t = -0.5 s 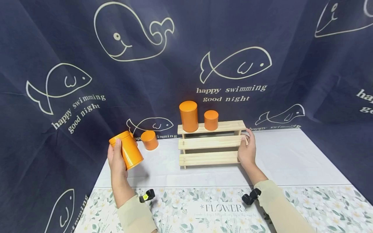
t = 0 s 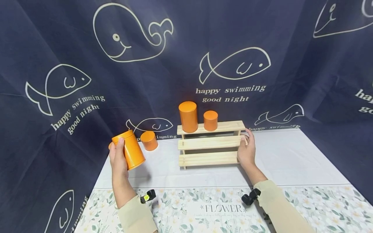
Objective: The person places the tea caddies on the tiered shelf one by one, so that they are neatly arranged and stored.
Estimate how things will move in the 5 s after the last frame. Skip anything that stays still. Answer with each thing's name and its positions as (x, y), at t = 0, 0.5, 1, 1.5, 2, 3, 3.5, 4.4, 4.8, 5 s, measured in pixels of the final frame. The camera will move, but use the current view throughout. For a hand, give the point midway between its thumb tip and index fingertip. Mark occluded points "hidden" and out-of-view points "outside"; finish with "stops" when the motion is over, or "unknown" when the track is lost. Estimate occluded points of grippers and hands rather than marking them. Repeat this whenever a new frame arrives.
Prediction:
large orange tea caddy: (129, 150) (132, 149) (136, 148) (141, 144) (144, 143) (156, 141) (162, 141) (171, 140) (177, 143) (180, 144)
left hand: (124, 138) (127, 136) (132, 134) (138, 131) (142, 130) (156, 129) (162, 130) (172, 132) (180, 135) (183, 135)

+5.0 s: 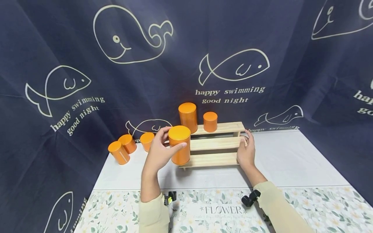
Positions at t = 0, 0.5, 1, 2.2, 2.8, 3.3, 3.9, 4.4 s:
large orange tea caddy: (180, 145) (186, 143) (194, 145) (222, 139) (233, 126) (235, 122) (232, 115) (230, 115)
left hand: (183, 136) (188, 135) (197, 136) (224, 132) (235, 121) (239, 114) (238, 107) (236, 107)

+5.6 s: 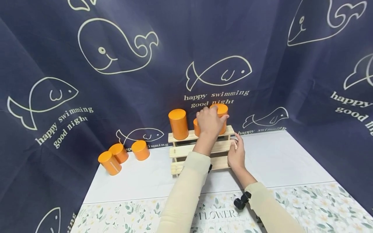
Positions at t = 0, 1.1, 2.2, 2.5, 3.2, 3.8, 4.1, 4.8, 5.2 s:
left hand: (226, 113) (230, 108) (205, 122) (202, 124) (188, 128) (170, 128) (162, 130) (125, 133) (114, 136)

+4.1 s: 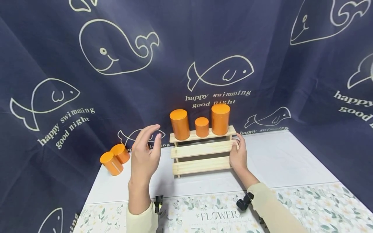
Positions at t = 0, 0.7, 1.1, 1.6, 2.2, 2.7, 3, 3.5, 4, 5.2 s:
slim orange tea caddy: (111, 164) (111, 164) (111, 164) (111, 164) (111, 164) (111, 164) (111, 164) (111, 164) (111, 163) (103, 168)
left hand: (163, 131) (127, 133) (116, 137) (114, 140) (112, 143) (109, 146) (106, 150) (106, 157) (107, 162) (96, 161)

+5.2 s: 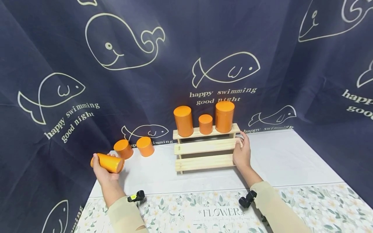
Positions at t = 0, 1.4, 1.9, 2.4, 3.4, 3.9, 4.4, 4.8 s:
slim orange tea caddy: (108, 163) (127, 155) (128, 152) (129, 148) (140, 143) (153, 142) (161, 141) (168, 140)
left hand: (100, 156) (130, 142) (130, 138) (127, 133) (138, 132) (152, 133) (163, 133) (170, 133)

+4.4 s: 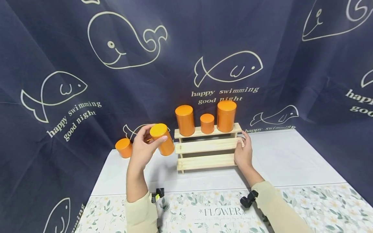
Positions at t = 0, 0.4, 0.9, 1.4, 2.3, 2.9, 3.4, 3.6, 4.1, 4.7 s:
slim orange tea caddy: (163, 140) (169, 140) (176, 139) (182, 139) (186, 140) stops
left hand: (164, 132) (172, 132) (179, 133) (183, 134) (189, 133) (191, 133) (190, 133) (188, 132) (170, 128) (152, 130)

